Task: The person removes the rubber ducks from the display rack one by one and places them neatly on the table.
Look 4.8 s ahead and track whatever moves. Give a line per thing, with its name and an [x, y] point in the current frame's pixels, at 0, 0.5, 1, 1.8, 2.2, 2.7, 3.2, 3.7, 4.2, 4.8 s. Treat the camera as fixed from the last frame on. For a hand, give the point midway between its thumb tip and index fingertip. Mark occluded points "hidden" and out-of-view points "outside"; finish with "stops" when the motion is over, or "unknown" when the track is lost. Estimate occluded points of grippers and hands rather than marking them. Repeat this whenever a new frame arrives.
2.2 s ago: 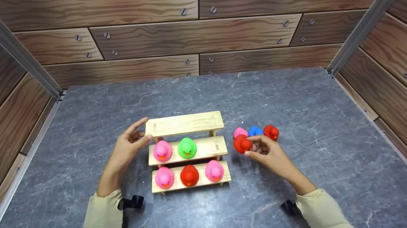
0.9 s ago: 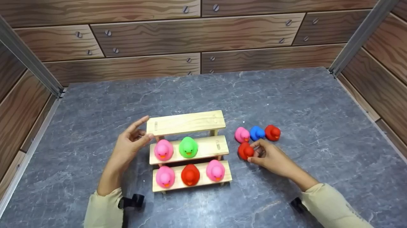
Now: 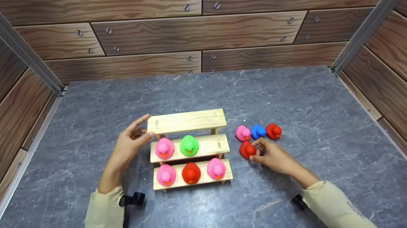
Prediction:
right hand: [256, 155] [256, 154] [259, 152] [244, 146] [234, 145] [216, 146] [200, 150] [196, 150] [195, 151] [201, 150]

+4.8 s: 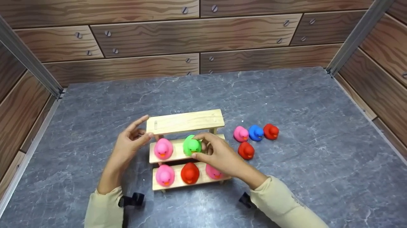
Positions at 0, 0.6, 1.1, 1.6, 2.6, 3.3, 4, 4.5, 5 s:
green rubber duck: [192, 146] [216, 142] [240, 140] [258, 140] [266, 146] [264, 147] stops
right hand: [199, 150] [223, 148] [246, 146] [263, 146] [271, 151] [270, 151] [269, 154] [269, 153] [270, 150]

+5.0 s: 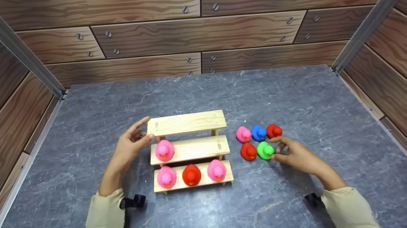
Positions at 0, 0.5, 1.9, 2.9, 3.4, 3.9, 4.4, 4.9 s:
right hand: [273, 151] [272, 148] [239, 146] [199, 149] [183, 154] [172, 154] stops

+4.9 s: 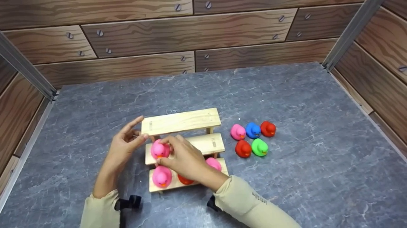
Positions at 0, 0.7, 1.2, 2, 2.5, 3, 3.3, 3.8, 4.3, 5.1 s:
pink rubber duck: [160, 149] [182, 149] [204, 143] [252, 138] [271, 137] [277, 143] stops
right hand: [166, 154] [189, 153] [211, 149] [258, 143] [277, 141] [283, 147] [285, 149] [284, 149] [283, 150] [283, 145]

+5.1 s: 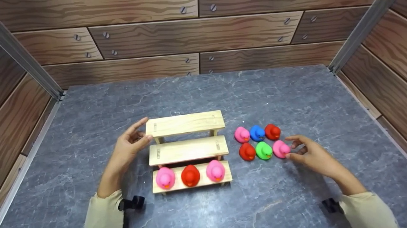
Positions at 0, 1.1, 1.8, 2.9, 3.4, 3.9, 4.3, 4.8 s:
pink rubber duck: [216, 171] [216, 171] [216, 171] [216, 171] [224, 171] [240, 170] [251, 169] [253, 171]
right hand: [288, 149] [247, 159] [228, 170] [222, 176] [230, 176] [247, 174] [256, 174] [259, 177]

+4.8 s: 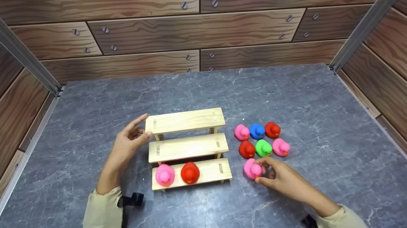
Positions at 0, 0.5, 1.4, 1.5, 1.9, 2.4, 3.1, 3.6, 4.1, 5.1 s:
right hand: [259, 174] [260, 173] [259, 171] [260, 170] [253, 171] [228, 172] [212, 173] [204, 175] [197, 177] [198, 179]

